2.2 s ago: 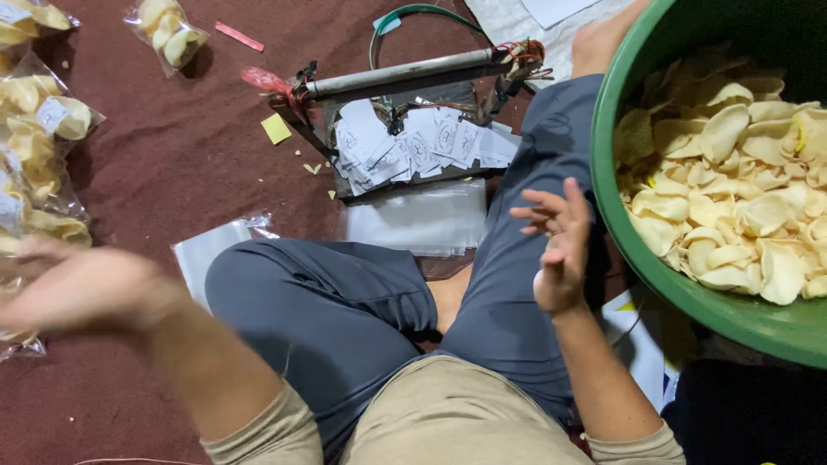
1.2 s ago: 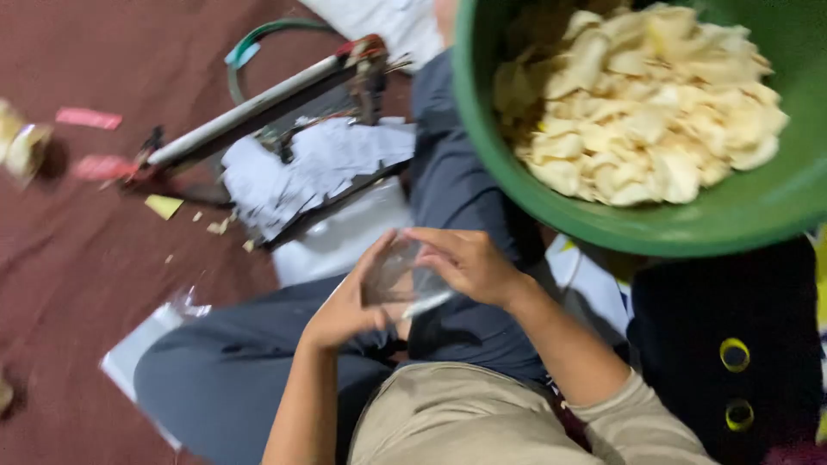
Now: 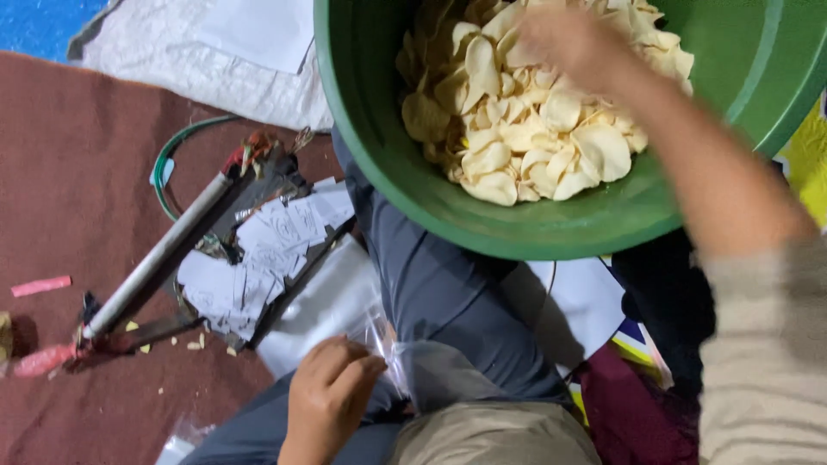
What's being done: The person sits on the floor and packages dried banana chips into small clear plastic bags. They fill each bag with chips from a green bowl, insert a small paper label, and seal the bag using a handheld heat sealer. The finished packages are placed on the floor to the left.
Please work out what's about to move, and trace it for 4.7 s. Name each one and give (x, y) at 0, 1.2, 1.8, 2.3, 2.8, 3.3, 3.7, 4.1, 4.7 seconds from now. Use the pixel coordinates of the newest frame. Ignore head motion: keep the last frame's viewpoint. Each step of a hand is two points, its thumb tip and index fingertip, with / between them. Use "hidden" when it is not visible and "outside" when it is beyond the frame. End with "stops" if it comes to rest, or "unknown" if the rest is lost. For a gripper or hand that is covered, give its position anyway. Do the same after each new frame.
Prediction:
clear plastic bag: (420, 366) (387, 351) (369, 330) (368, 301) (351, 319) (318, 347) (349, 326) (402, 332) (413, 298)
handful of pale chips: hidden (459, 176) (526, 81) (388, 268) (359, 306) (314, 340) (345, 333) (400, 351) (410, 309)
handful of pale chips: hidden hidden hidden hidden hidden hidden hidden (480, 173) (460, 186)
left hand: (380, 361)/(373, 367) (340, 369)/(344, 364) (358, 346)/(359, 343) (380, 303)/(382, 307) (371, 318)/(373, 323) (340, 341)/(339, 340) (377, 360)/(340, 305) (400, 387)/(387, 300) (421, 340)/(393, 274)
right hand: (537, 75)/(523, 89) (457, 198)/(427, 154) (537, 107)/(526, 53) (406, 283)/(368, 236) (391, 318)/(350, 300) (313, 377)/(296, 331) (378, 323)/(371, 326) (498, 197)/(446, 171) (451, 159)/(434, 154)

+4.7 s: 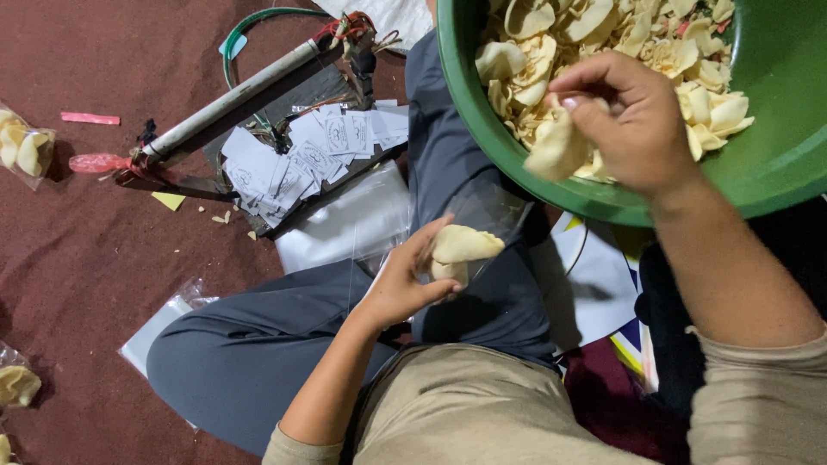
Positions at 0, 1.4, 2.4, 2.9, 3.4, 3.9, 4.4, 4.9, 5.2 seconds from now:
clear plastic bag: (465, 245) (477, 249) (464, 296) (459, 278) (461, 243) (462, 232) (443, 239) (409, 246) (203, 255)
handful of pale chips: (459, 254) (460, 285) hidden hidden hidden hidden hidden hidden hidden
handful of pale chips: (560, 142) (481, 233) (462, 305) (459, 290) (453, 250) (449, 236) hidden hidden hidden
handful of pale chips: hidden hidden hidden (570, 67) (480, 177) (489, 201) (444, 235) (411, 234) hidden
left hand: (461, 287)/(452, 217) (468, 267)/(461, 226) (467, 340)/(469, 254) (463, 327)/(458, 242) (467, 288)/(436, 200) (462, 260)/(433, 206) (463, 266)/(424, 204) (410, 283)/(369, 236) (267, 258)/(159, 268)
right hand: (560, 113)/(546, 102) (498, 203)/(490, 201) (519, 126)/(514, 136) (565, 96)/(553, 75) (512, 208)/(479, 197) (525, 231)/(482, 224) (471, 219)/(435, 206) (462, 152)/(441, 127) (372, 197)/(365, 197)

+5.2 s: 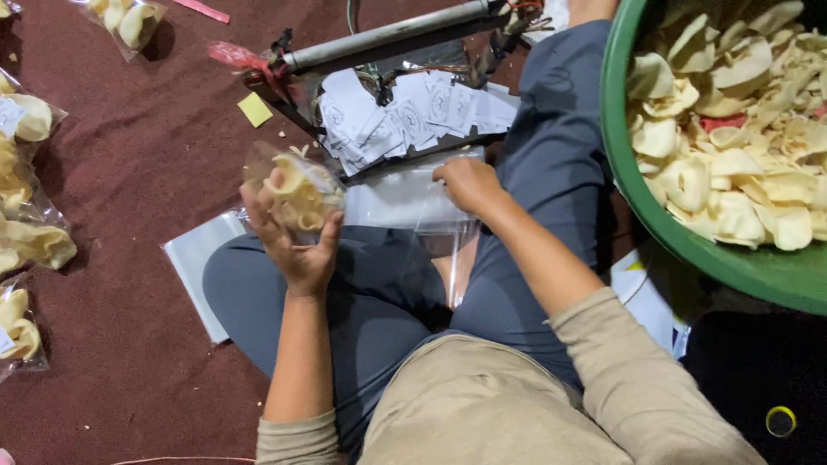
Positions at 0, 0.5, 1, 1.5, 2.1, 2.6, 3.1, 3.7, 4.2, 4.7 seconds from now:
small printed paper label: hidden hidden hidden hidden hidden (430, 151) (420, 160) stops
left hand: (350, 214)/(252, 190) (327, 194)/(231, 176) (328, 196)/(233, 177) stops
right hand: (445, 184)/(438, 182) (412, 147)/(422, 130) (440, 136)/(447, 124) (439, 136)/(448, 115) (447, 135)/(457, 116) (425, 155)/(432, 137) (428, 161)/(428, 146) (422, 172)/(413, 156) (424, 171)/(408, 153) (422, 169)/(414, 149)

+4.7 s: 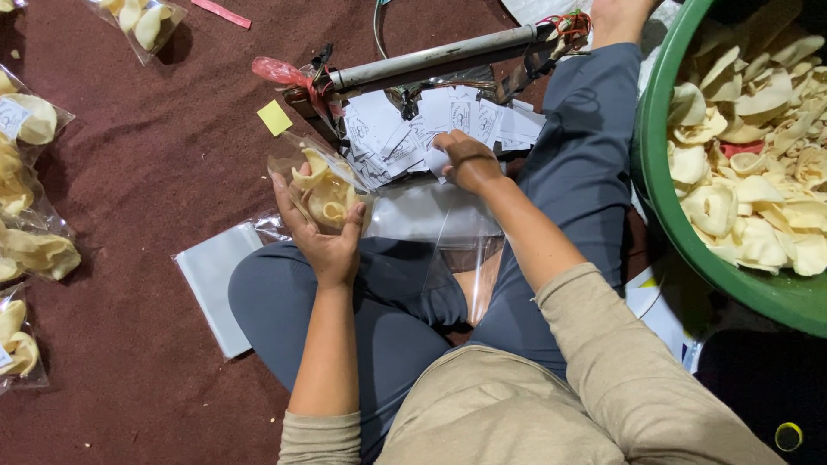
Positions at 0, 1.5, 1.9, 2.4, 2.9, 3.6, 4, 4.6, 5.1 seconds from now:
clear plastic bag: (323, 187) (360, 203) (415, 222) (436, 292) (436, 292) (456, 258) (458, 257) (466, 272) (468, 239)
small printed paper label: (438, 160) (445, 151) (466, 176) (475, 252) (475, 252) (460, 276) (469, 284) (467, 268) (459, 256)
left hand: (367, 198)/(274, 175) (396, 222)/(316, 175) (437, 262)/(383, 188) (444, 347)/(408, 218) (434, 345)/(415, 217) (459, 284)/(444, 216) (459, 289)/(417, 220) (490, 309)/(450, 195) (470, 281)/(436, 182)
right hand: (445, 171)/(437, 150) (455, 154)/(452, 143) (475, 184)/(480, 144) (501, 277)/(488, 228) (481, 271)/(481, 259) (492, 280)/(489, 275) (529, 252)/(521, 226) (494, 257)/(501, 254) (497, 262)/(507, 263)

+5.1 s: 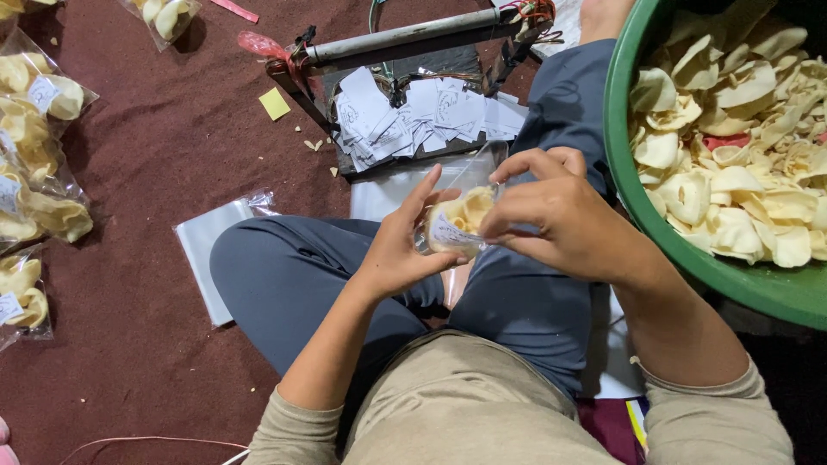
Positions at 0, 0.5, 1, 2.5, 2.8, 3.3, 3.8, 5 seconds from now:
clear plastic bag: (463, 217) (472, 216) (470, 225) (461, 231) (470, 238) (482, 241) (473, 234) (433, 163)
small printed paper label: (454, 232) (452, 244) (475, 249) (482, 261) hidden hidden hidden (429, 171)
left hand: (465, 261)/(436, 164) (464, 264)/(441, 178) (463, 249)/(450, 191) (470, 265)/(428, 191) (454, 273)/(462, 219) (439, 252)/(438, 256) (441, 217)/(440, 226) (380, 124)/(379, 129)
right hand: (487, 237)/(497, 237) (497, 252)/(493, 205) (491, 233)/(488, 221) (515, 231)/(505, 194) (493, 226)/(490, 219) (570, 234)/(560, 241) (542, 199)/(540, 215) (475, 109)/(478, 113)

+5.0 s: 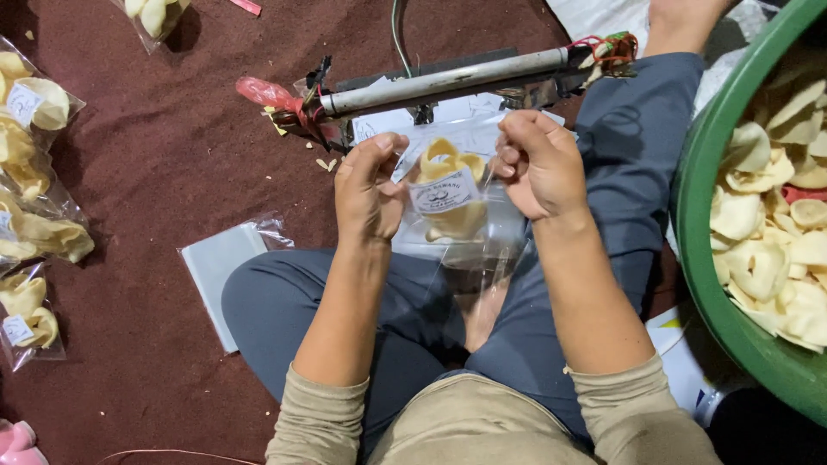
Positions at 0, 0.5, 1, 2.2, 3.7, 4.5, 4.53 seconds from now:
clear plastic bag: (448, 185) (447, 160) (449, 159) (481, 253) hidden hidden hidden
clear plastic bag: (476, 278) (476, 278) (476, 278) hidden (440, 236) (443, 245) (445, 248)
small printed paper label: (443, 194) (445, 167) (445, 168) (485, 283) hidden hidden hidden
left hand: (389, 139)/(388, 142) (388, 117)/(386, 123) (387, 120)/(379, 123) (528, 320)/(400, 173) (414, 219)/(419, 198) (441, 245)/(451, 232) (444, 247)/(457, 241)
right hand: (502, 122)/(505, 127) (501, 92)/(510, 99) (508, 94)/(517, 102) (519, 307)/(537, 211) (456, 248)/(456, 216) (456, 248)/(454, 250) (455, 249)/(455, 253)

